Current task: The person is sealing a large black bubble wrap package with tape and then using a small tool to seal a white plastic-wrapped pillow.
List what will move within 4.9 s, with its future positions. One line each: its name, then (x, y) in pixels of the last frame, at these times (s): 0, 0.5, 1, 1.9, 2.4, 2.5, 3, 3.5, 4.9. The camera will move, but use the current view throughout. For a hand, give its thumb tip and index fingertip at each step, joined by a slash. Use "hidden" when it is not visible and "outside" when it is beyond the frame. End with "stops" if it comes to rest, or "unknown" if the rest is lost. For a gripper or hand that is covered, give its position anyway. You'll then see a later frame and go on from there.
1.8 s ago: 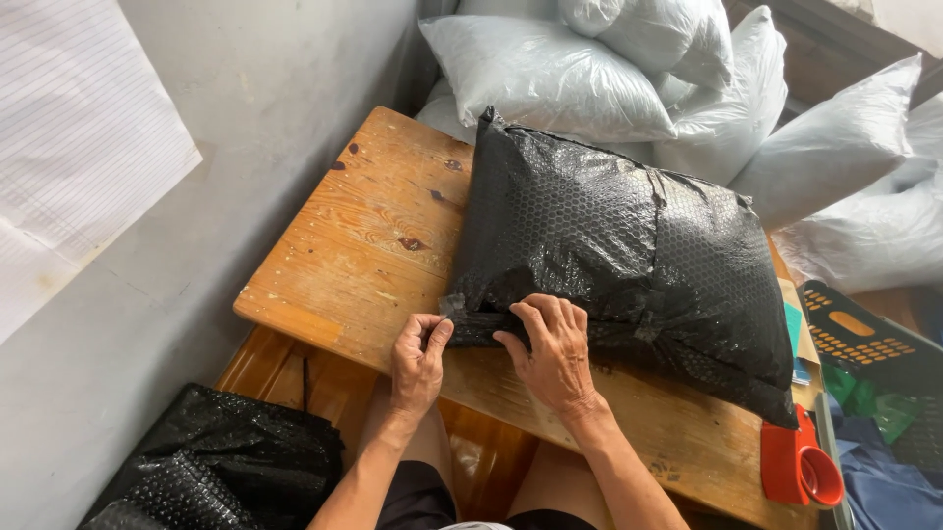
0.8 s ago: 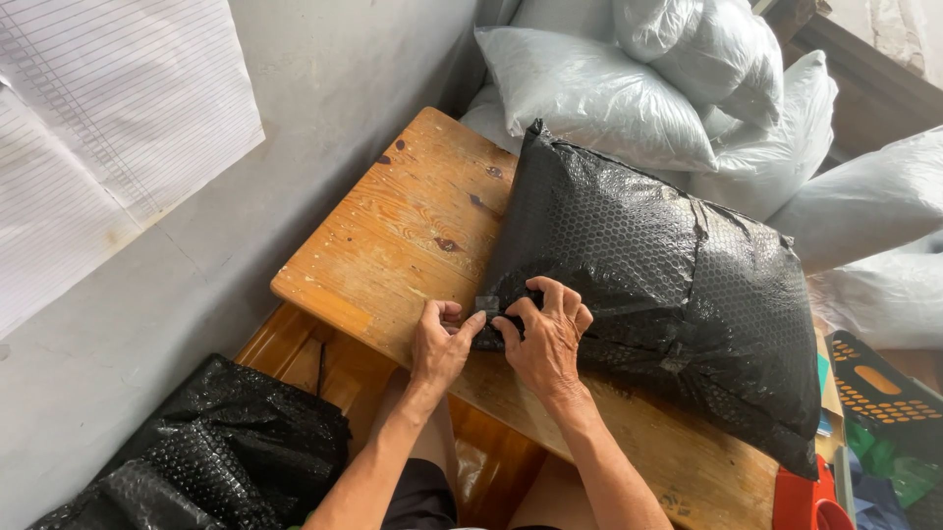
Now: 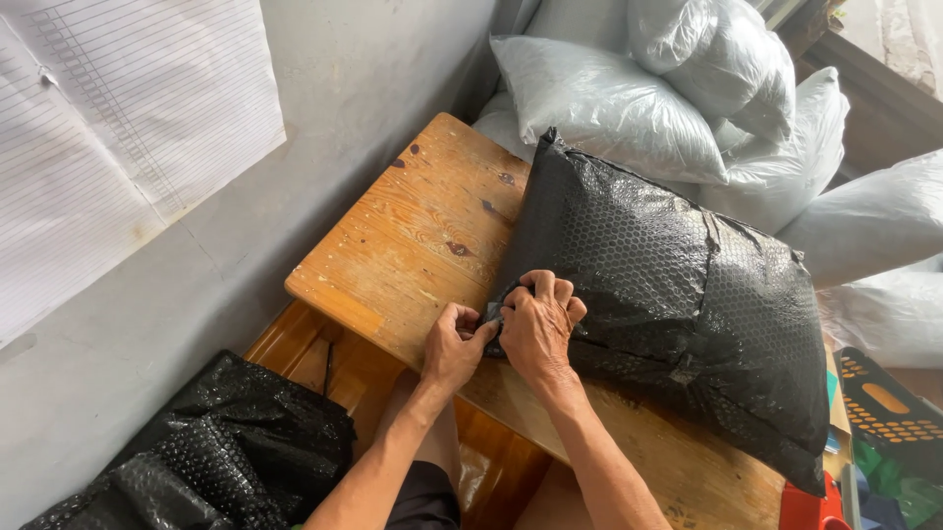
left hand: (498, 325)/(478, 319) (498, 322)/(478, 318) (499, 320)/(479, 322) (494, 297)/(478, 319) (505, 308)/(484, 309) (502, 307)/(488, 307) (499, 302)/(489, 306) (484, 299)/(483, 307) (513, 307)/(499, 320)
right hand: (502, 315)/(511, 312) (500, 313)/(511, 313) (503, 305)/(514, 307) (484, 331)/(506, 309) (489, 335)/(512, 306) (489, 335)/(512, 306) (492, 335)/(511, 303) (493, 336)/(505, 307) (533, 426)/(572, 400)

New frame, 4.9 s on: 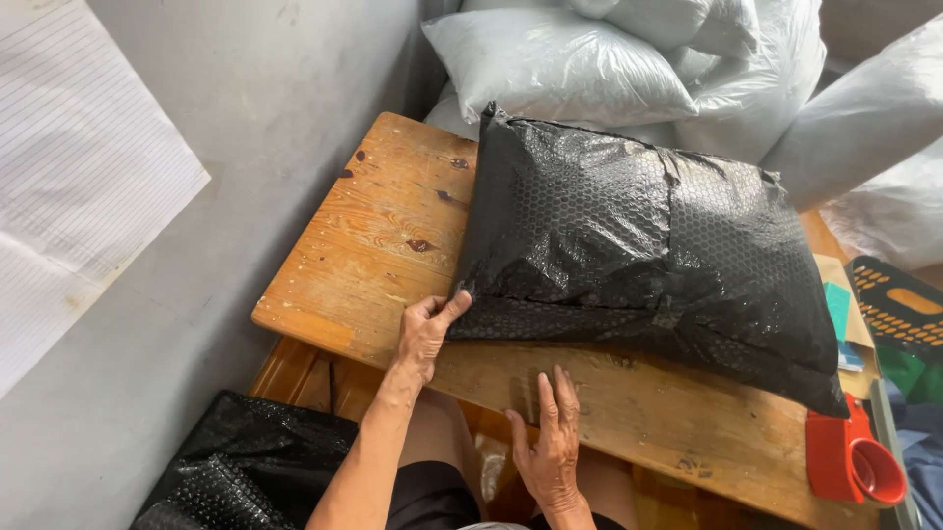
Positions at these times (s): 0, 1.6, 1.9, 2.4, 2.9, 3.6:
black bubble wrap package: (642, 250) hidden (559, 295) (613, 167) (570, 330) (592, 319)
right hand: (513, 410)/(542, 376) (802, 482)/(812, 460) (793, 349)/(768, 338) outside/(851, 231) (762, 408)/(776, 371) (585, 348)/(610, 280)

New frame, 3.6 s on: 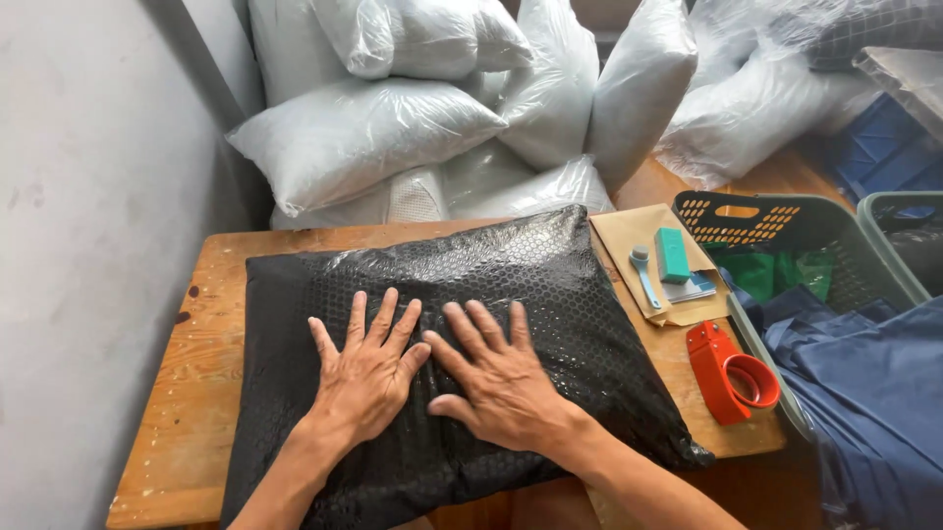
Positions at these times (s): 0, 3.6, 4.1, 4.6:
black bubble wrap package: (442, 368) outside hidden hidden
left hand: (424, 349)/(416, 301) outside (532, 466)/(533, 418) (313, 240)/(325, 257)

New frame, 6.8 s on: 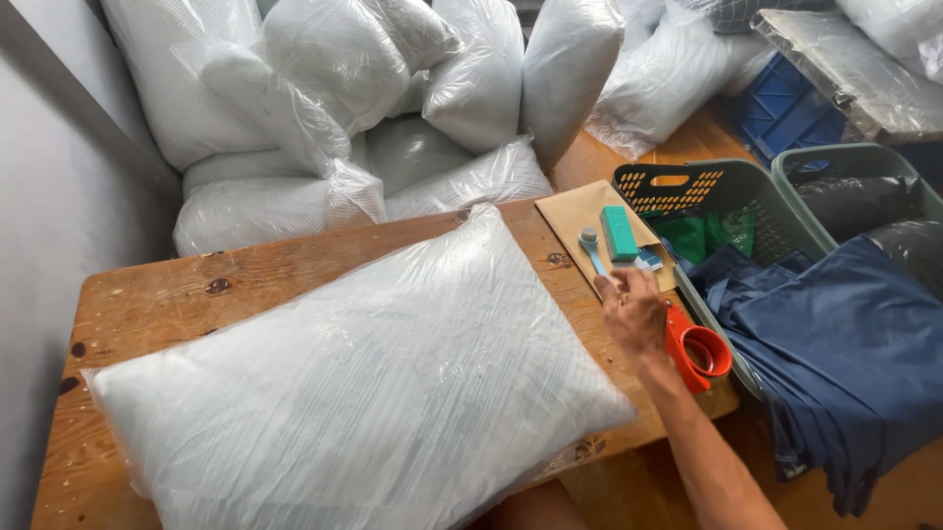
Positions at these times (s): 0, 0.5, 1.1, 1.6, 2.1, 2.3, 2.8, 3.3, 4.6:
white plastic-wrapped pillow: (371, 395) (388, 387) (375, 376) (362, 382) (364, 376) (359, 381) (398, 382) (398, 392) (361, 381)
teal scrub brush: (619, 233) (623, 217) (359, 397) (554, 311) (404, 454) (531, 342) (587, 335) (500, 403) outside
right hand: (600, 281)/(612, 280) (616, 234)/(632, 216) (386, 432)/(365, 389) (558, 319)/(560, 309) (427, 479)/(408, 452) (525, 371)/(540, 329) (580, 354)/(592, 326) (507, 433)/(508, 398) outside/(465, 494)

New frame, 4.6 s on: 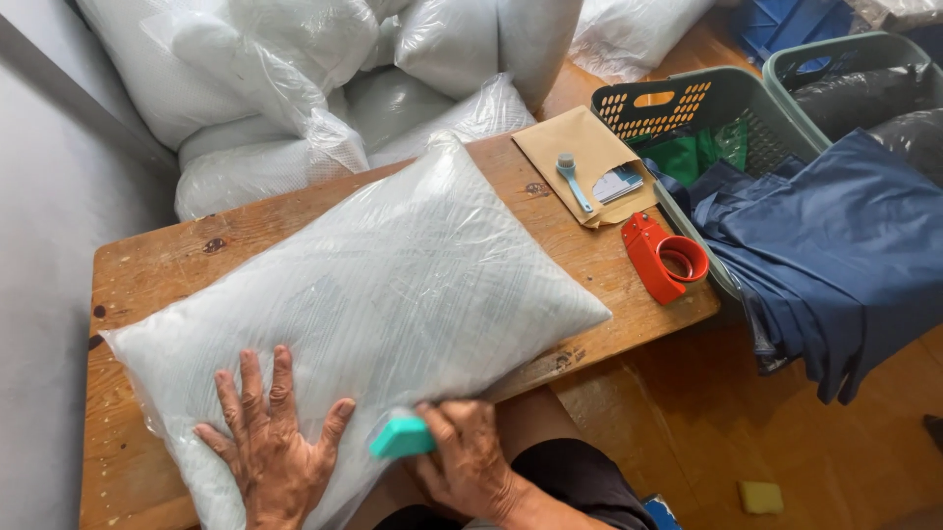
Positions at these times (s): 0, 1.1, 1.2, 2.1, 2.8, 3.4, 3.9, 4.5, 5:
white plastic-wrapped pillow: (361, 331) (345, 321) (351, 324) (349, 330) (351, 343) (329, 346) (340, 332) (335, 349) (333, 343)
teal scrub brush: (404, 437) (590, 284) (489, 311) (344, 265) (509, 202) (392, 194) (233, 289) (443, 94) (561, 294)
left hand: (349, 407)/(282, 349) (358, 409)/(288, 351) (358, 410)/(286, 357) (376, 429)/(299, 387) (338, 364)/(239, 320) (359, 400)/(263, 361) (373, 412)/(276, 382) (376, 415)/(278, 383) (370, 410)/(273, 376)
right hand: (426, 442)/(432, 397) (576, 308)/(595, 268) (494, 345)/(499, 301) (373, 288)/(339, 255) (511, 210)/(521, 187) (409, 225)/(385, 185) (265, 316)/(231, 284) (459, 117)/(453, 75) (576, 307)/(554, 268)

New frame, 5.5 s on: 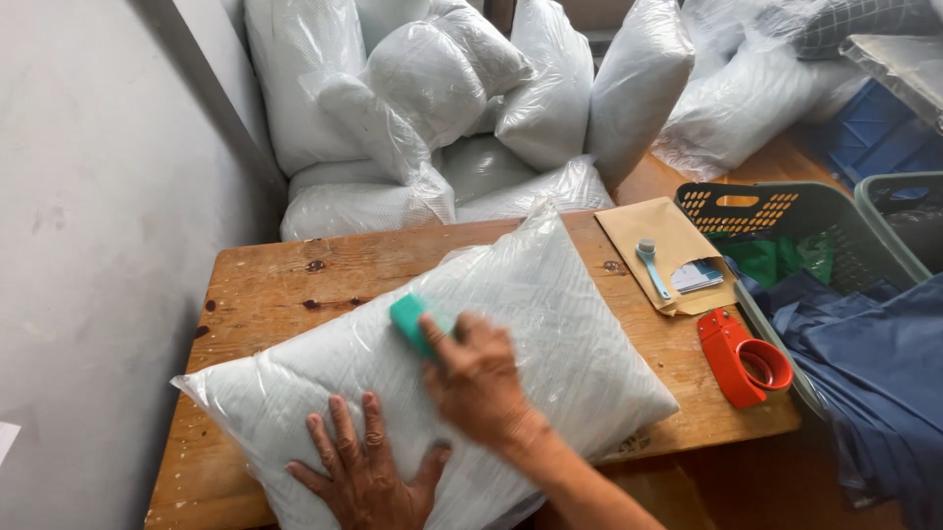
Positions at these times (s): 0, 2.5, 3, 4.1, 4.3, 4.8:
teal scrub brush: (420, 325) (647, 370) (680, 391) (658, 397) (632, 375) (671, 342)
right hand: (437, 357)/(435, 311) (655, 380)/(636, 354) (662, 423)/(687, 395) (632, 431)/(667, 398) (624, 406)/(656, 372) (654, 365)/(680, 340)

